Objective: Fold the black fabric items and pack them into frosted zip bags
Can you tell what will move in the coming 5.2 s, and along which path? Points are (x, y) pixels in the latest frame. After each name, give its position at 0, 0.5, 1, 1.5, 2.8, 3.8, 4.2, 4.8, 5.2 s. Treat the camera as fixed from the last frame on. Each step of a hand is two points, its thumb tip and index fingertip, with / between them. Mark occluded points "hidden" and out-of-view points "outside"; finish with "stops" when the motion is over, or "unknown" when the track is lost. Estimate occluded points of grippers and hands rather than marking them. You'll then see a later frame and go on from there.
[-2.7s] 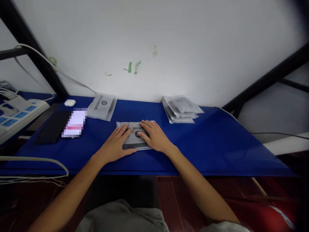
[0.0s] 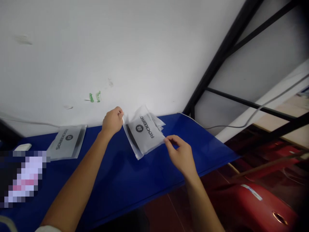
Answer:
frosted Rockbros zip bag: (143, 131) (152, 113) (151, 117) stops
frosted Rockbros zip bag: (67, 142) (67, 142) (67, 142) (67, 142) (67, 142) (68, 143) (80, 148) (89, 150) (91, 149)
left hand: (121, 114)/(123, 115) (137, 100)/(138, 100) (140, 116)/(137, 113) (138, 122)/(134, 117) (98, 157)/(98, 149) (81, 156)/(84, 153) (83, 171)/(89, 169) (93, 166)/(94, 153) (99, 158)/(99, 148)
right hand: (166, 138)/(164, 142) (170, 116)/(169, 120) (164, 118)/(163, 117) (161, 119)/(162, 115) (113, 155)/(113, 146) unknown

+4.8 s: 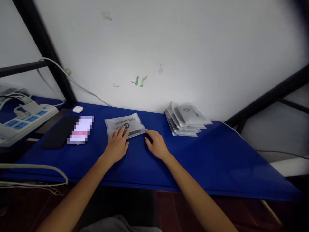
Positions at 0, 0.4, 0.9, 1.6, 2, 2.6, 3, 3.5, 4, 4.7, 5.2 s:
frosted Rockbros zip bag: (125, 127) (126, 126) (127, 126) (129, 126) (130, 126) (132, 124) (131, 125) (133, 124) (134, 125) (137, 125) (138, 127)
left hand: (127, 141)/(129, 131) (132, 137)/(133, 128) (133, 137)/(134, 133) (134, 137)/(136, 136) (138, 138)/(140, 137) (140, 131)/(142, 131) (149, 135)/(148, 135) (141, 132)/(141, 133) (142, 134)/(141, 135) (127, 132)/(127, 132) (121, 136)/(122, 137)
right hand: (147, 137)/(144, 131) (146, 138)/(143, 135) (145, 138)/(142, 137) (145, 139)/(144, 138) (146, 139)/(145, 139) (152, 132)/(150, 133) (152, 134)/(147, 134) (155, 132)/(151, 134) (151, 135)/(147, 136) (155, 133)/(152, 134) (158, 134)/(155, 134)

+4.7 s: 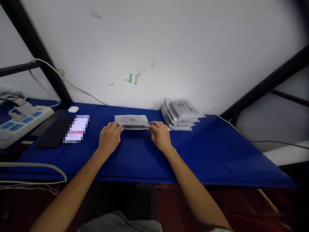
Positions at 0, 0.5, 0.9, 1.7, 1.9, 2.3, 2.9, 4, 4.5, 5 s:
frosted Rockbros zip bag: (132, 122) (132, 124) (131, 126) (126, 129) (125, 132) (126, 135) (130, 135) (102, 124) (96, 128) (95, 128)
left hand: (122, 129)/(122, 129) (116, 133)/(117, 134) (129, 139)/(128, 137) (129, 140)/(129, 143) (131, 139)/(132, 138) (111, 133)/(112, 135) (115, 137)/(119, 138) (123, 130)/(119, 123) (115, 132)/(110, 137) (131, 131)/(130, 125)
right hand: (150, 128)/(147, 130) (153, 129)/(150, 130) (147, 131)/(146, 132) (139, 135)/(139, 134) (138, 136)/(139, 134) (136, 135)/(140, 139) (139, 134)/(139, 137) (148, 133)/(147, 134) (149, 134)/(149, 136) (147, 131)/(147, 129)

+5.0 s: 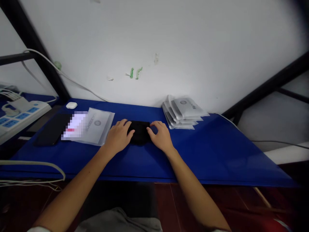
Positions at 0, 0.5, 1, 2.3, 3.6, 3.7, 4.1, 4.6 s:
black fabric item: (139, 132) (139, 132) (139, 131) (139, 130) (139, 128) (140, 124) (136, 137) (135, 134)
left hand: (132, 129)/(131, 123) (136, 129)/(137, 124) (136, 131)/(136, 125) (130, 132)/(132, 123) (121, 122)/(123, 121) (119, 118)/(122, 118) (120, 108)/(122, 102) (127, 141)/(131, 131)
right hand: (148, 129)/(148, 127) (145, 133)/(143, 128) (143, 138)/(143, 128) (149, 133)/(146, 132) (162, 125)/(156, 124) (165, 124)/(158, 123) (164, 116)/(160, 112) (153, 141)/(151, 134)

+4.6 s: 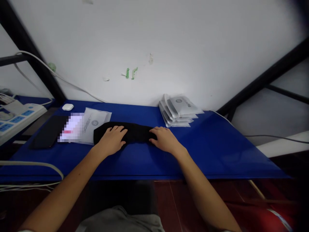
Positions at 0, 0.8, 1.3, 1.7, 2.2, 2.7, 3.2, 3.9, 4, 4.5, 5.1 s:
black fabric item: (133, 133) (132, 136) (133, 136) (131, 139) (132, 140) (132, 140) (139, 130) (136, 140) (136, 139) (138, 132) (135, 134)
left hand: (124, 140)/(128, 131) (118, 140)/(119, 143) (119, 136)/(121, 137) (117, 154)/(117, 150) (116, 130)/(117, 128) (114, 126)/(116, 127) (111, 118)/(109, 126) (117, 154)/(117, 147) (115, 149)/(118, 146) (119, 146)/(121, 145) (130, 142)/(123, 129)
right hand: (150, 140)/(148, 132) (156, 143)/(153, 144) (161, 138)/(157, 139) (163, 151)/(161, 146) (158, 136)/(156, 132) (160, 136)/(159, 135) (171, 133)/(171, 136) (158, 145)/(155, 137) (159, 143)/(157, 138) (168, 147)/(166, 147) (145, 140)/(148, 127)

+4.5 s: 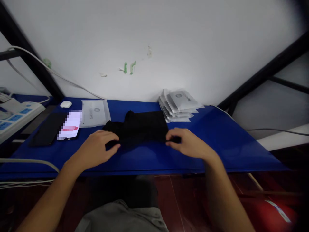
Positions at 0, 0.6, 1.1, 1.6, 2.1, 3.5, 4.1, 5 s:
left hand: (118, 142)/(120, 141) (130, 138)/(122, 126) (127, 137)/(119, 122) (126, 138)/(119, 123) (126, 139)/(119, 123) (115, 143)/(119, 143) (116, 150)/(116, 150) (118, 123)/(121, 116)
right hand: (167, 142)/(166, 142) (145, 136)/(148, 123) (143, 137)/(146, 122) (144, 137)/(147, 123) (144, 138)/(147, 123) (160, 144)/(154, 141) (167, 149)/(158, 147) (162, 125)/(160, 117)

